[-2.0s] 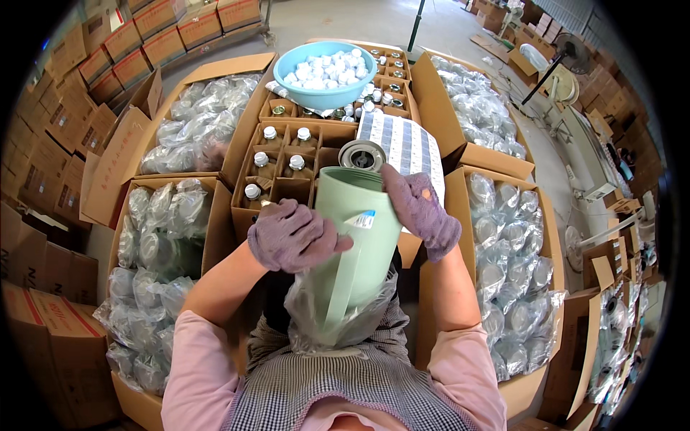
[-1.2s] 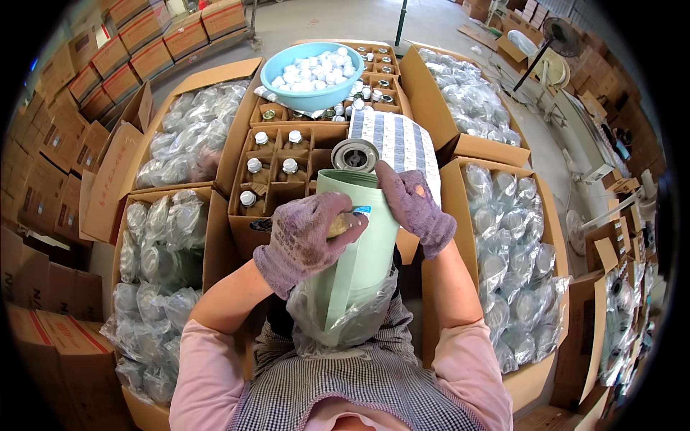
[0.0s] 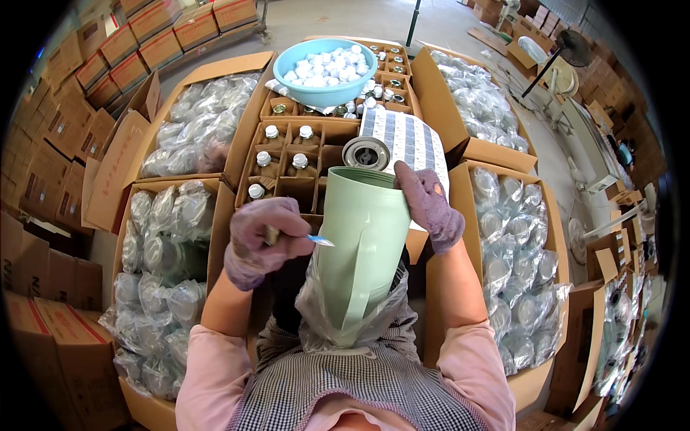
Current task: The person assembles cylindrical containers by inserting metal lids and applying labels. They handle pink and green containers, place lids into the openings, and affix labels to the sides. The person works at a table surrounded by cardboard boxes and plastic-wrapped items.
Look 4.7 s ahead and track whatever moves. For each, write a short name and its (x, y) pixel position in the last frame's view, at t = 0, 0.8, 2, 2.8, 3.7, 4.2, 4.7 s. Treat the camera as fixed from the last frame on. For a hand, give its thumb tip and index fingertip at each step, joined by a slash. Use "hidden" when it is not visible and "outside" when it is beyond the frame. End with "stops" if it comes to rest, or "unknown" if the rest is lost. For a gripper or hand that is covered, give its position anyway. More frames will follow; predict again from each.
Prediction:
green plastic thermos shell: (358, 253) (372, 253) (357, 214) stops
small blue and white sticker: (321, 240) (242, 212) hidden hidden hidden hidden hidden
yellow scraper knife: (274, 234) hidden (390, 188) (390, 188) (390, 188) (390, 188) hidden
white barcode label: hidden hidden hidden (434, 173) (428, 180) (432, 161) (389, 115)
left hand: (311, 234)/(297, 225) (256, 204)/(237, 208) (399, 181)/(396, 161) (416, 179)/(420, 166) (415, 182)/(417, 169) (421, 147)/(424, 151) (389, 108)/(388, 110)
right hand: (389, 185)/(381, 172) (429, 174)/(405, 179) (420, 186)/(440, 163) (428, 179)/(432, 171) (435, 186)/(434, 180) (442, 168)/(445, 169) (405, 145)/(398, 121)

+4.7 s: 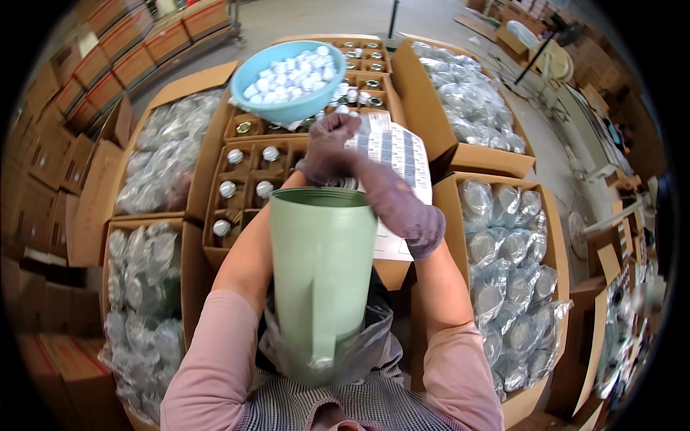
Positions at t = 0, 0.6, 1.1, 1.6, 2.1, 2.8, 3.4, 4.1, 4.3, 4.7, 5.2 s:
green plastic thermos shell: (321, 280) (325, 296) (327, 301) (325, 300) (328, 299) (319, 322) (298, 323) (281, 296) (281, 296) (308, 302) (300, 302)
white barcode label: (358, 131) (332, 256) (341, 246) (338, 245) (341, 246) (299, 272) hidden hidden hidden hidden hidden
silver glass vacuum liner: (224, 234) (224, 234) (224, 234) (224, 234) (224, 234) (224, 234) (208, 220) (175, 191) (254, 147) (418, 125) (309, 217)
left hand: (357, 123)/(356, 124) (305, 248)/(300, 249) (317, 242)/(311, 241) (317, 241)/(312, 241) (297, 230)/(270, 200) (298, 312)/(288, 274) (250, 224)/(236, 211) (143, 157)/(140, 157) (147, 140)/(156, 141) (266, 165)/(299, 148) (257, 221)/(292, 174)
right hand: (363, 189)/(353, 158) (356, 210)/(348, 212) (363, 229)/(354, 211) (343, 247)/(356, 242) (361, 261)/(349, 239) (334, 307)/(316, 242) (385, 272)/(371, 286) (360, 169)/(339, 166) (385, 140)/(352, 127) (536, 80)/(505, 60) (318, 241)/(302, 178)

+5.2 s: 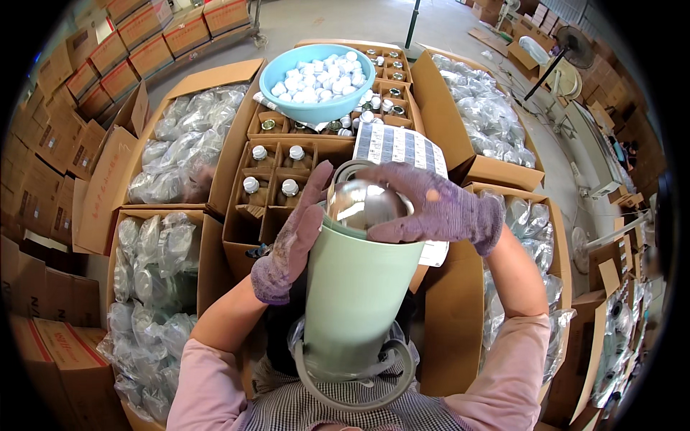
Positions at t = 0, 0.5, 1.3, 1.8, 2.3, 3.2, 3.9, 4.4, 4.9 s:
green plastic thermos shell: (356, 291) (358, 302) (374, 327) (376, 334) (359, 302) (359, 302) (359, 302) (367, 310) (375, 323)
silver glass vacuum liner: (364, 210) (358, 243) (384, 282) (381, 276) (359, 245) (359, 245) (359, 245) hidden hidden
round grey screw-on lid: (354, 172) (354, 172) (354, 172) (354, 172) (361, 182) (341, 103) (316, 136) (362, 225) (375, 250)
left hand: (317, 210)/(340, 170) (339, 231)/(349, 198) (366, 277)/(370, 230) (373, 276)/(377, 234) (368, 178)/(361, 174) (298, 112)/(325, 95) (291, 187)/(302, 141) (332, 268)/(362, 208) (352, 289)/(371, 239)
right hand: (371, 234)/(354, 174) (368, 258)/(358, 226) (378, 295)/(373, 261) (375, 282)/(390, 255) (362, 243)/(356, 220) (345, 149)/(379, 69) (401, 140)/(370, 137) (398, 186)/(357, 188) (401, 226)/(372, 209)

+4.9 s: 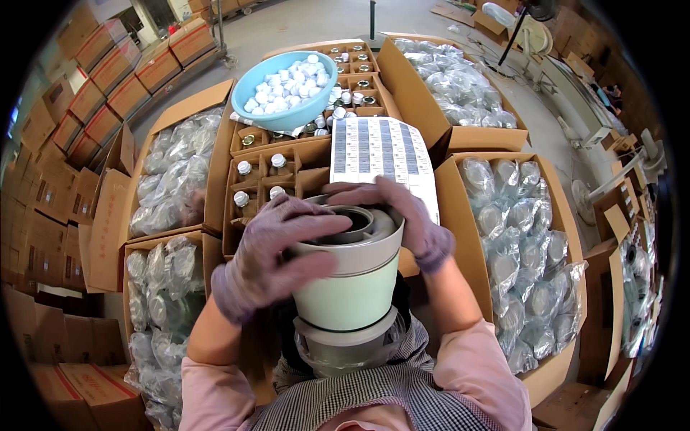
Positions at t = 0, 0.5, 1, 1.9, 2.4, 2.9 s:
green plastic thermos shell: (345, 296) (320, 302) (322, 293) (321, 302) (329, 295) (324, 310)
round grey screw-on lid: (345, 232) (320, 217) (321, 213) (324, 221) (339, 239) (326, 249)
left hand: (326, 270)/(338, 222) (267, 197)/(304, 174) (281, 218)/(310, 183) (269, 221)/(308, 213) (279, 226)/(319, 221) (253, 240)/(313, 232)
right hand: (367, 206)/(338, 195) (376, 237)/(332, 183) (351, 229)/(323, 179) (341, 224)/(327, 208) (389, 213)/(352, 221) (351, 234)/(336, 231)

